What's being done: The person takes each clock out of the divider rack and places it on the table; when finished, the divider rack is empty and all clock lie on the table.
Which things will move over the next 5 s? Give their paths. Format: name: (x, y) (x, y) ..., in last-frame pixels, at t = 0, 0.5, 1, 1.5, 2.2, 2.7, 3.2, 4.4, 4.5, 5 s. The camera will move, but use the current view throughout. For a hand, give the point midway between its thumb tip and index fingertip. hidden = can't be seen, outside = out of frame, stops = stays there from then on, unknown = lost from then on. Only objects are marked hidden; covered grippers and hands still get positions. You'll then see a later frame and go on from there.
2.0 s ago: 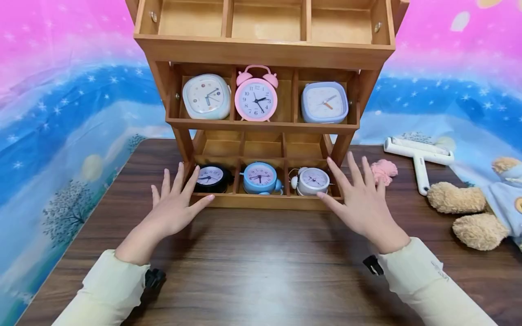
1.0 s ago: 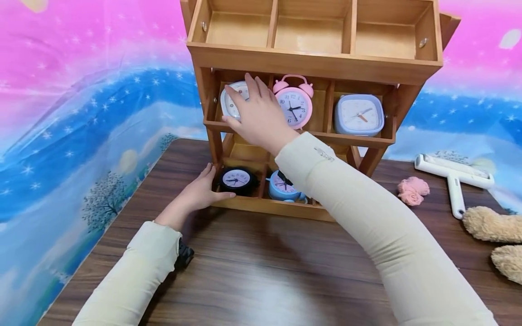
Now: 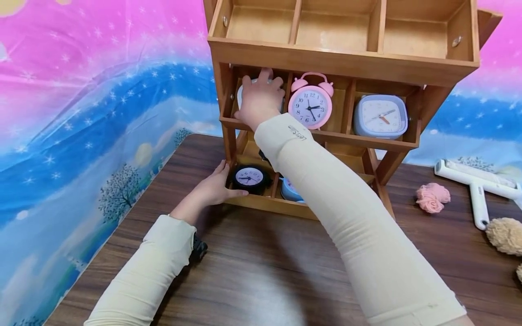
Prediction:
white rounded-square clock: (257, 97) (253, 93) (250, 95) (272, 139) (380, 208) (416, 220) (420, 227) (432, 225) stops
right hand: (238, 98) (232, 88) (230, 87) (253, 134) (354, 196) (392, 205) (393, 210) (341, 150) (322, 139) (279, 106)

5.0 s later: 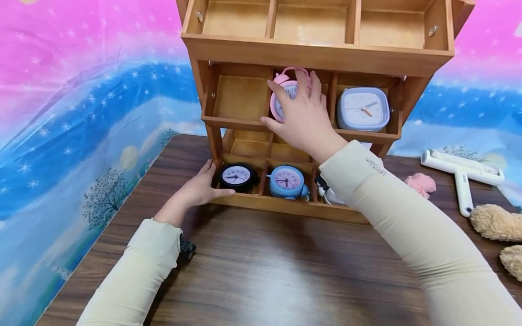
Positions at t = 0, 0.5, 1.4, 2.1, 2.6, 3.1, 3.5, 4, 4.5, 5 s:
pink twin-bell alarm clock: (291, 100) (291, 97) (294, 92) (312, 133) (377, 197) (406, 244) (403, 252) (399, 250) (394, 254) (396, 257)
right hand: (261, 103) (265, 97) (268, 88) (287, 131) (348, 187) (376, 231) (374, 240) (369, 245) (364, 248) (361, 238)

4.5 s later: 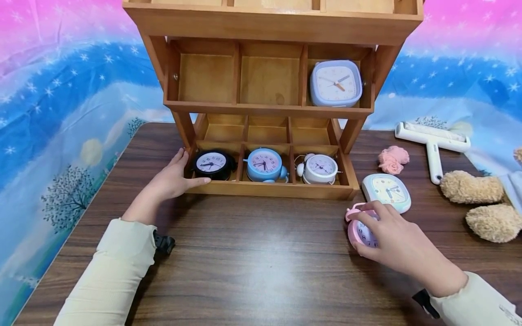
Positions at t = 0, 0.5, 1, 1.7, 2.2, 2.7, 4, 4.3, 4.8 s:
lavender-blue square clock: (336, 83) (336, 83) (336, 83) (334, 82) (334, 82) (333, 81) (329, 249) (332, 265) (338, 269)
right hand: (342, 227) (339, 217) (315, 109) (309, 82) (314, 75) (312, 71) (303, 246) (307, 266) (315, 274)

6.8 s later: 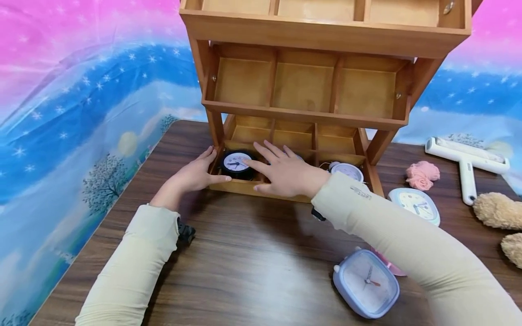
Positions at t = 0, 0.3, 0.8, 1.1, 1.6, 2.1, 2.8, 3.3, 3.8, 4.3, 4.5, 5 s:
black twin-bell alarm clock: (238, 164) (238, 164) (236, 164) (235, 164) (234, 159) (234, 156) (245, 208) (222, 222) (213, 220) (215, 220) stops
right hand: (243, 173) (234, 164) (224, 163) (222, 162) (218, 157) (218, 152) (228, 208) (209, 224) (201, 221) (202, 222) (200, 216) (242, 158)

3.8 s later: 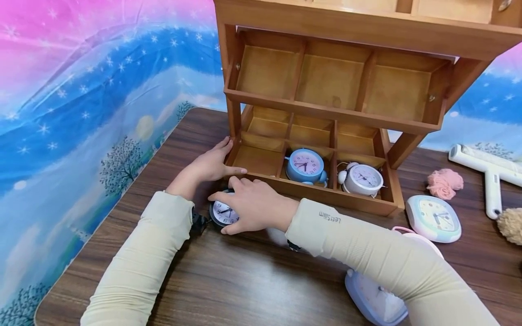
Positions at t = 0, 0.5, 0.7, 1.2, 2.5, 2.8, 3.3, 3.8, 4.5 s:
blue twin-bell alarm clock: (305, 167) (305, 167) (305, 167) (305, 167) (306, 161) (307, 153) (295, 187) (293, 215) (295, 219)
right hand: (215, 213) (216, 213) (215, 208) (260, 152) (289, 153) (290, 147) (278, 181) (276, 211) (280, 216)

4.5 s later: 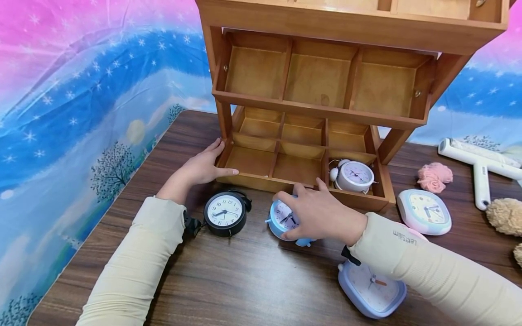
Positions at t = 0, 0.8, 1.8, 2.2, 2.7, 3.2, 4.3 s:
white twin-bell alarm clock: (355, 177) (355, 177) (353, 176) (353, 175) (354, 168) (351, 190) (356, 223)
right hand: (273, 215) (283, 173) (330, 169) (332, 168) (337, 160) (334, 184) (338, 218)

